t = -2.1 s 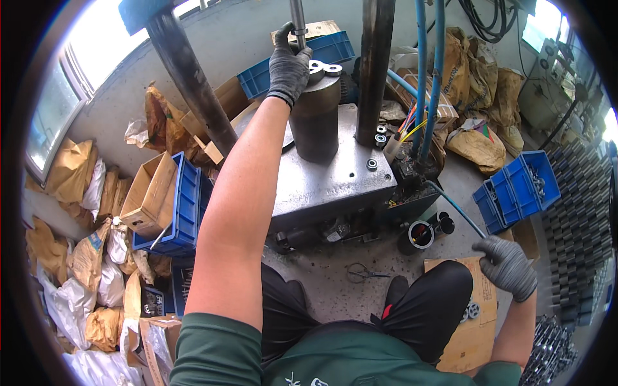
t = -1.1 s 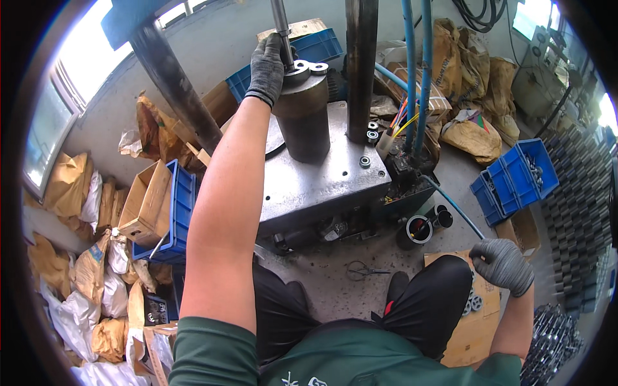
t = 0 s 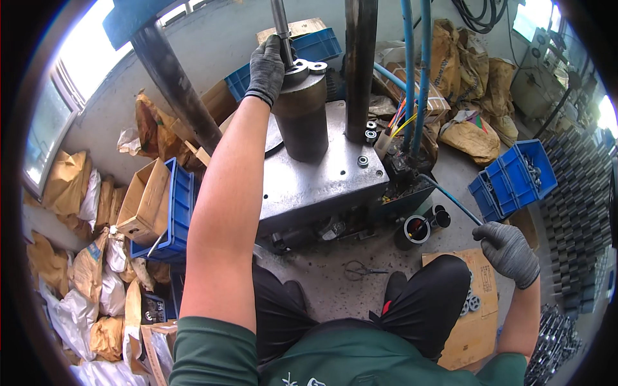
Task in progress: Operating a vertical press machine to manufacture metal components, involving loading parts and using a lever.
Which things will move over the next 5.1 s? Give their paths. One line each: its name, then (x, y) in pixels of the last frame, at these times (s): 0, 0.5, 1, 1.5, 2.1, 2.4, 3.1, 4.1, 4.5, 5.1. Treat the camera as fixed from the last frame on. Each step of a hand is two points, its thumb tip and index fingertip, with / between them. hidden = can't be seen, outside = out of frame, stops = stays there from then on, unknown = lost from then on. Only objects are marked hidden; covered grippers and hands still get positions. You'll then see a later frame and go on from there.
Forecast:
blue press lever with ball knob: (457, 205) (463, 195) (468, 178) (463, 156) (473, 158) (474, 156) (475, 156) (474, 201) stops
steel pressing sleeve: (279, 14) (280, 16) (279, 7) (274, 4) (270, 4) (269, 3) (269, 5) (287, 7) stops
small ball bearing: (363, 161) (363, 161) (363, 161) (363, 161) (363, 161) (363, 161) (363, 161) (363, 161) (365, 127) (336, 94)
left hand: (273, 35)/(288, 42) (275, 34)/(289, 41) (286, 34)/(292, 41) (282, 36)/(286, 41) (279, 41)/(274, 39) (284, 40)/(280, 36) (290, 37)/(284, 40) (288, 34)/(295, 44) (304, 48)/(302, 45) (301, 48)/(297, 44)
right hand: (484, 246)/(478, 238) (498, 220)/(493, 208) (501, 178)/(529, 169) (501, 125)/(533, 127) (498, 132)/(528, 130) (492, 132)/(522, 122) (497, 133)/(514, 125) (372, 176)/(372, 165) (358, 146)/(362, 143) (316, 70)/(317, 62)

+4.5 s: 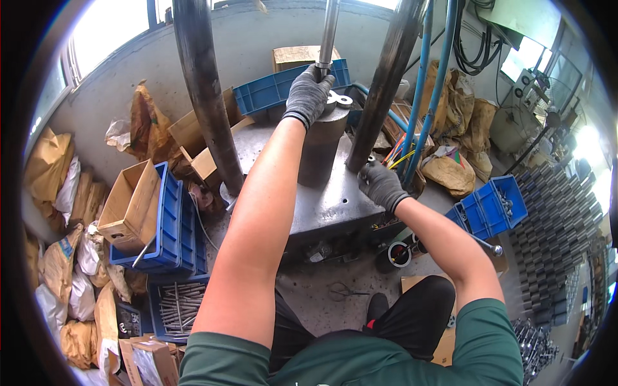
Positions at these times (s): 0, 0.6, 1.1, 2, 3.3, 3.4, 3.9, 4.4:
blue press lever with ball knob: (468, 234) (468, 234) (468, 234) (468, 234) (468, 222) (459, 216) (460, 223) (457, 230)
steel pressing sleeve: (329, 31) (324, 31) (242, 32) (288, 8) outside (337, 0) stops
rotor with steel shaft: (328, 100) (325, 97) (314, 73) (329, 71) (335, 71) stops
small ball bearing: (370, 160) (351, 128) (331, 97) (333, 103) stops
left hand: (332, 78)/(328, 74) (327, 77)/(323, 72) (297, 51)/(294, 51) (321, 46)/(319, 47) (340, 41)/(334, 46) (343, 43)/(335, 46) stops
right hand: (361, 177)/(364, 174) (337, 101)/(337, 94) (329, 102)/(336, 89) (432, 229)/(431, 223) (477, 243)/(470, 222) (473, 247)/(463, 223) (467, 259)/(458, 248) (467, 269)/(463, 262)

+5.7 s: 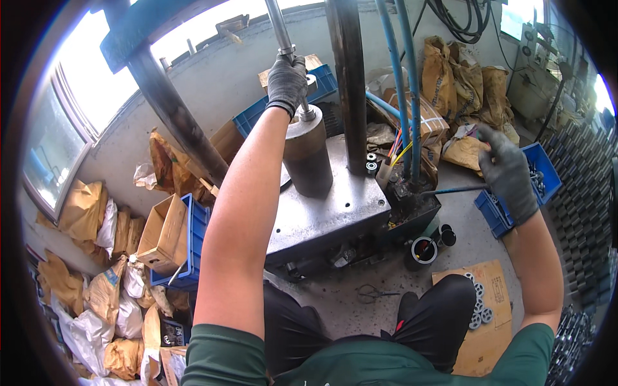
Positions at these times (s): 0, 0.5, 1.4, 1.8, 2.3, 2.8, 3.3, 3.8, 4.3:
blue press lever with ball knob: (462, 189) (454, 224) (455, 223) (461, 209) (458, 164) (465, 176) (468, 217) stops
steel pressing sleeve: (278, 22) (277, 21) (278, 24) (278, 26) (271, 23) (239, 177) (295, 198) (293, 199) (294, 208)
rotor with steel shaft: (306, 84) (306, 84) (307, 85) (308, 85) (305, 86) (317, 153) (337, 227) (349, 244) (355, 252)
small ball bearing: (307, 115) (307, 115) (308, 115) (307, 115) (306, 114) (334, 180) (359, 244) (369, 262) hidden
left hand: (301, 58)/(298, 61) (301, 58)/(297, 61) (302, 59)/(298, 63) (300, 59)/(298, 64) (301, 61)/(298, 63) (309, 149)/(302, 136) (319, 205)/(330, 207) (333, 220)/(342, 224) (334, 235)/(345, 238)
right hand: (485, 157)/(481, 133) (473, 270)/(470, 263) (476, 262)/(471, 253) (489, 204)/(484, 193) (471, 99)/(471, 96) (483, 123)/(483, 121) (408, 265)/(402, 257) (375, 250)/(372, 244) (363, 255)/(368, 250)

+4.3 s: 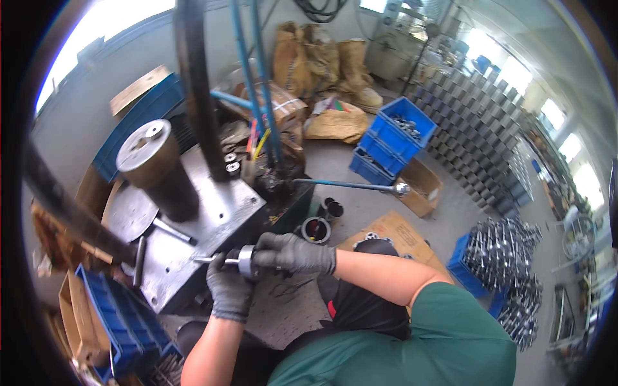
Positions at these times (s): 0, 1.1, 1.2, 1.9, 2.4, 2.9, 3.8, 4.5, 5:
rotor with steel shaft: (248, 262) (275, 254) (277, 255) (273, 268) (272, 277) (275, 275) (459, 252) (477, 341) (469, 341)
left hand: (221, 253)/(233, 251) (250, 245)/(265, 235) (251, 250)/(263, 237) (260, 255)/(271, 251) (266, 275)/(280, 273) (269, 260)/(279, 256) (295, 278)/(294, 272) (287, 287)/(288, 283) (291, 292)/(293, 287)
right hand: (257, 262)/(260, 254) (266, 241)/(268, 233) (266, 239)/(269, 231) (269, 262)/(265, 247) (281, 259)/(277, 256) (280, 261)/(276, 256) (460, 250)/(459, 241) (491, 330)/(487, 332) (461, 341)/(463, 347)

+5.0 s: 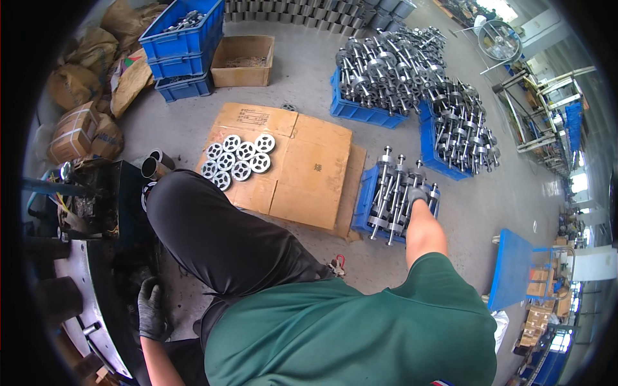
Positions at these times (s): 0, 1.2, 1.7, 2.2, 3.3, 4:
left hand: (158, 287)/(159, 279) (104, 337)/(95, 329) (223, 366)/(222, 366) outside outside outside
right hand: (406, 186)/(414, 190) (242, 127)/(241, 121) (143, 249)/(139, 246) (135, 252)/(128, 245) (132, 243)/(133, 238) (126, 252)/(128, 251)

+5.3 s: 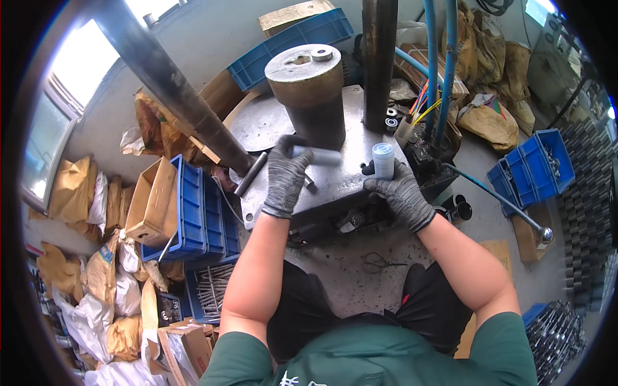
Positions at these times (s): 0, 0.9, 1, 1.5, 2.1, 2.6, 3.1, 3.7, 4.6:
translucent plastic bearing tube: (317, 156) (299, 142) stops
translucent plastic bearing tube: (383, 161) (378, 171) (372, 178) (370, 221) (398, 143) (382, 134) (369, 159) (377, 183) (178, 232)
translucent plastic tube cap: (382, 150) (376, 160) (369, 167) (358, 172) (343, 179) (336, 173) (334, 171) hidden hidden
left hand: (311, 153)/(307, 142) (309, 142)/(300, 130) (341, 160)/(332, 146) (370, 193)/(373, 203) (343, 153)/(355, 165) (324, 157)/(343, 162) (321, 154)/(342, 154) (353, 167)/(356, 167) (178, 252)/(175, 240)
right hand: (367, 182)/(371, 166) (364, 192)/(368, 177) (357, 197)/(364, 182) (365, 250)/(363, 240) (402, 133)/(404, 130) (379, 140)/(382, 113) (370, 157)/(379, 135) (378, 182)/(380, 172) (403, 170)/(390, 159)

